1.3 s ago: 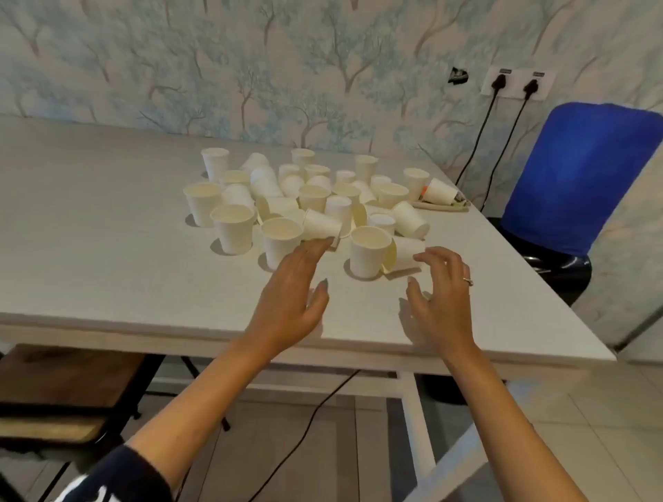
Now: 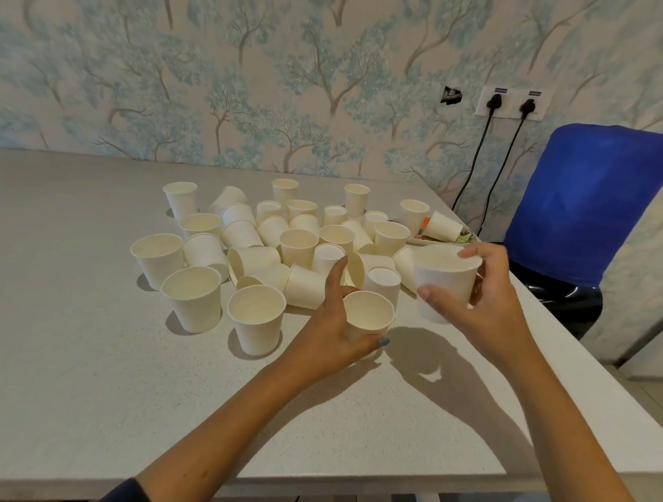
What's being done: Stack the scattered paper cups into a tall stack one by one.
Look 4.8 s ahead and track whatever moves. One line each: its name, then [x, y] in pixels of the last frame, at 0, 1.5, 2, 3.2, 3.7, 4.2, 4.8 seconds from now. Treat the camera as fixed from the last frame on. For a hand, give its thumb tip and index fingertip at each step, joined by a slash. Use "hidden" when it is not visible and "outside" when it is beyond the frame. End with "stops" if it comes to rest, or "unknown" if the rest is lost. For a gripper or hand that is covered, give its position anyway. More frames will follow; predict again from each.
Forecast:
white paper cup (base of the stack): [368, 319] [354, 323] [356, 324] [352, 323] [354, 324] [359, 318] [359, 308]
white paper cup: [444, 283] [357, 306] [359, 305] hidden hidden hidden hidden
white paper cup: [257, 320] [260, 306] [282, 271] [355, 304] hidden hidden hidden
white paper cup: [194, 299] [194, 299] [194, 299] [200, 291] [322, 247] [359, 295] hidden
left hand: [394, 338]/[346, 254] [291, 309]/[274, 271] [306, 264]/[289, 269] [230, 284]/[197, 258] [347, 251]/[324, 201] [379, 311]/[380, 277] [378, 326]/[367, 267]
right hand: [418, 290]/[452, 251] [330, 333]/[369, 274] [331, 337]/[372, 275] [329, 341]/[375, 272] [331, 341]/[380, 273] [348, 344]/[382, 282] [373, 294]/[369, 266]

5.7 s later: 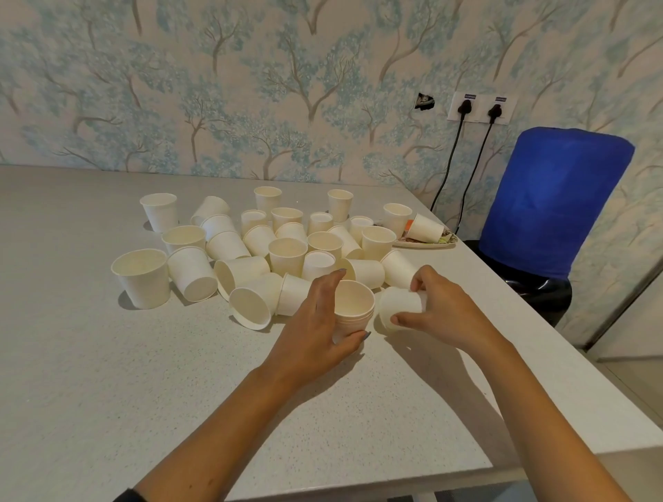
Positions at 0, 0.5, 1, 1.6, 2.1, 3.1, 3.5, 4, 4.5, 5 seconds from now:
white paper cup: [400, 308] [410, 276] [367, 267] [350, 287] hidden hidden hidden hidden hidden hidden
white paper cup: [400, 268] [400, 268] [400, 268] [400, 268] [405, 274] [360, 273] [348, 285] hidden hidden hidden
white paper cup: [363, 272] [363, 272] [363, 272] [363, 272] [363, 272] [363, 272] [363, 272] [370, 281] [368, 237] [347, 284]
left hand: [371, 334]/[349, 269] [371, 333]/[341, 264] [371, 330]/[323, 257] [368, 328]/[339, 257] [371, 326]/[350, 273] [370, 328]/[321, 255] [367, 323]/[342, 265] [367, 322]/[338, 265] [367, 324]/[324, 257] [363, 327]/[334, 258]
right hand: [391, 318]/[410, 288] [392, 281]/[419, 249] [346, 291]/[377, 246] [336, 312]/[349, 263] [379, 263]/[393, 226] [337, 285]/[360, 254] [368, 252]/[359, 229] [355, 303]/[350, 266] [354, 243]/[372, 205] [326, 309]/[336, 254]

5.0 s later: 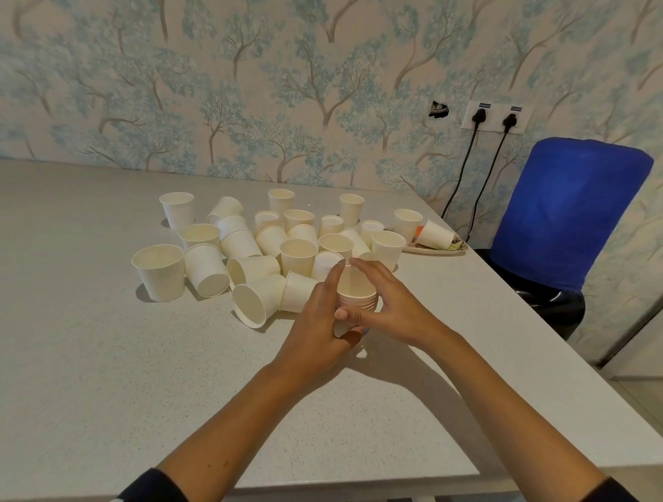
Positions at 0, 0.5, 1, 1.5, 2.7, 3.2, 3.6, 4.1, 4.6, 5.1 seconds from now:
white paper cup (base of the stack): [354, 307] [344, 295] [241, 266] [248, 273] [240, 244] [264, 240] [272, 249] [274, 253] [282, 257] [282, 256]
white paper cup: [298, 293] [298, 293] [294, 298] [306, 263] [215, 209] hidden hidden hidden hidden hidden
white paper cup: [326, 265] [326, 265] [326, 265] [326, 265] [322, 277] [335, 290] [342, 297] [348, 300] [346, 191] [287, 228]
left hand: [370, 328]/[344, 259] [362, 316]/[336, 251] [264, 273]/[210, 208] [271, 282]/[222, 212] [265, 251]/[231, 186] [287, 251]/[254, 186] [294, 261]/[262, 198] [297, 264]/[263, 202] [302, 272]/[269, 208] [305, 272]/[261, 204]
right hand: [335, 308]/[346, 256] [382, 245]/[351, 244] [292, 315]/[285, 267] [297, 255]/[323, 231] [306, 264]/[310, 240] [316, 278]/[324, 257] [327, 302]/[332, 269] [335, 314]/[338, 265] [326, 195]/[361, 174] [271, 246]/[286, 211]

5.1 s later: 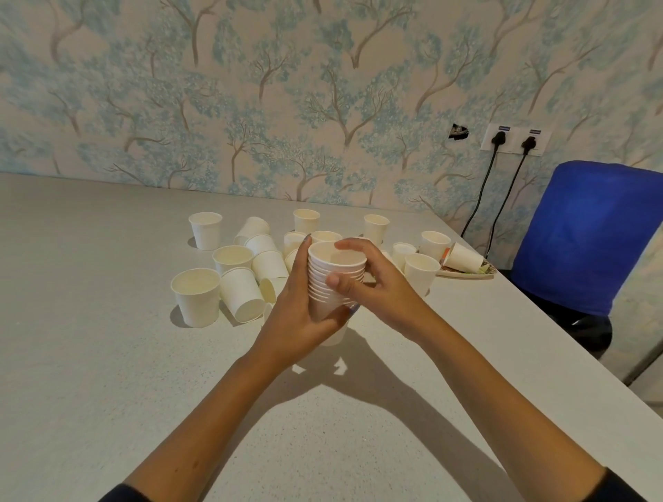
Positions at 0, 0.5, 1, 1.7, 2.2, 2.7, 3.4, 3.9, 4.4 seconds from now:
white paper cup (base of the stack): [334, 287] [348, 287] [360, 306] [367, 315] [364, 317] [364, 318] [434, 273] [470, 231] [461, 234]
white paper cup: hidden hidden [303, 329] [352, 242] [376, 281] [371, 285] hidden hidden hidden
left hand: [357, 303]/[311, 232] [351, 305]/[334, 240] [312, 345]/[303, 300] [366, 241]/[350, 190] [396, 293]/[396, 259] [389, 316]/[389, 267] [455, 291]/[442, 220] [487, 236]/[466, 173] [481, 238]/[448, 180]
right hand: [327, 277]/[336, 240] [336, 294]/[364, 234] [342, 311]/[374, 255] [349, 322]/[379, 267] [347, 325]/[388, 261] [343, 339]/[370, 287] [415, 296]/[441, 248] [479, 256]/[482, 234] [455, 271]/[453, 243]

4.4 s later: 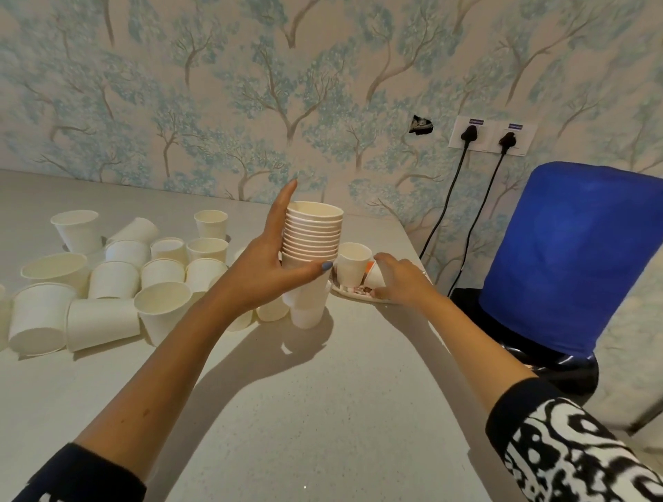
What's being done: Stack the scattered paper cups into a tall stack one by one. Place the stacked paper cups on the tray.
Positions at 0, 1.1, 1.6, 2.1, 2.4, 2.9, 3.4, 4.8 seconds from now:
white paper cup (base of the stack): [309, 255] [309, 236] [299, 225] [312, 231] [318, 235] [318, 225] [329, 206] [365, 249]
white paper cup: [377, 275] [322, 195] hidden hidden hidden hidden hidden hidden
white paper cup: [352, 264] [352, 264] [356, 263] [354, 137] [337, 160] [333, 178] hidden hidden
left hand: [334, 262]/[295, 179] [342, 245]/[314, 171] [335, 237]/[302, 162] [347, 244]/[311, 163] [352, 248]/[309, 174] [354, 240]/[307, 151] [360, 212]/[315, 157] [345, 269]/[348, 271]
right hand: [372, 294]/[377, 258] [353, 174]/[334, 170] [359, 266]/[361, 266] [379, 136]/[368, 152] [360, 149]/[361, 173] [343, 171]/[335, 161] [360, 230]/[355, 220] [352, 244]/[377, 217]

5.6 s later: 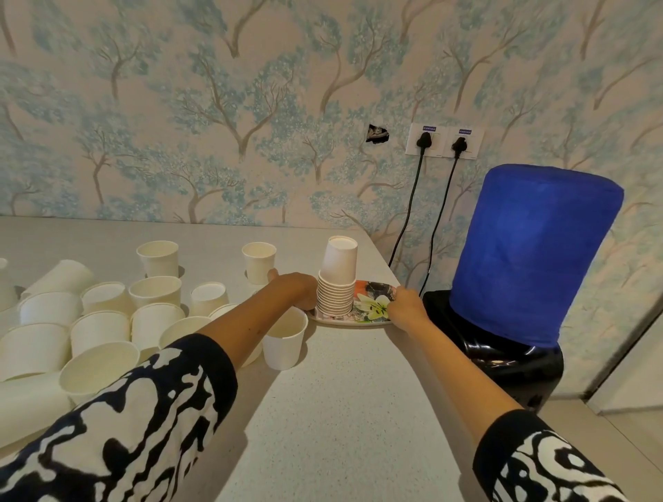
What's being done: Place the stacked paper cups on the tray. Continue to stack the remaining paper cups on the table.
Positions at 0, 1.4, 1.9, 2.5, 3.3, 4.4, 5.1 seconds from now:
white paper cup: [283, 338] [285, 338] [314, 339] [366, 292] [294, 337] outside outside
white paper cup: hidden [265, 303] [279, 317] [312, 279] [300, 309] outside outside
white paper cup: [221, 370] [221, 370] [221, 370] [221, 370] [221, 370] [216, 332] [194, 335]
left hand: [310, 303]/[304, 303] [268, 304]/[270, 281] [290, 315]/[277, 289] [306, 261]/[294, 251] [321, 331]/[294, 269] outside outside
right hand: [392, 303]/[394, 297] [281, 342]/[289, 338] [293, 361]/[325, 301] [358, 295]/[373, 280] [330, 285]/[302, 288] [241, 341]/[259, 314] [216, 351]/[235, 314]

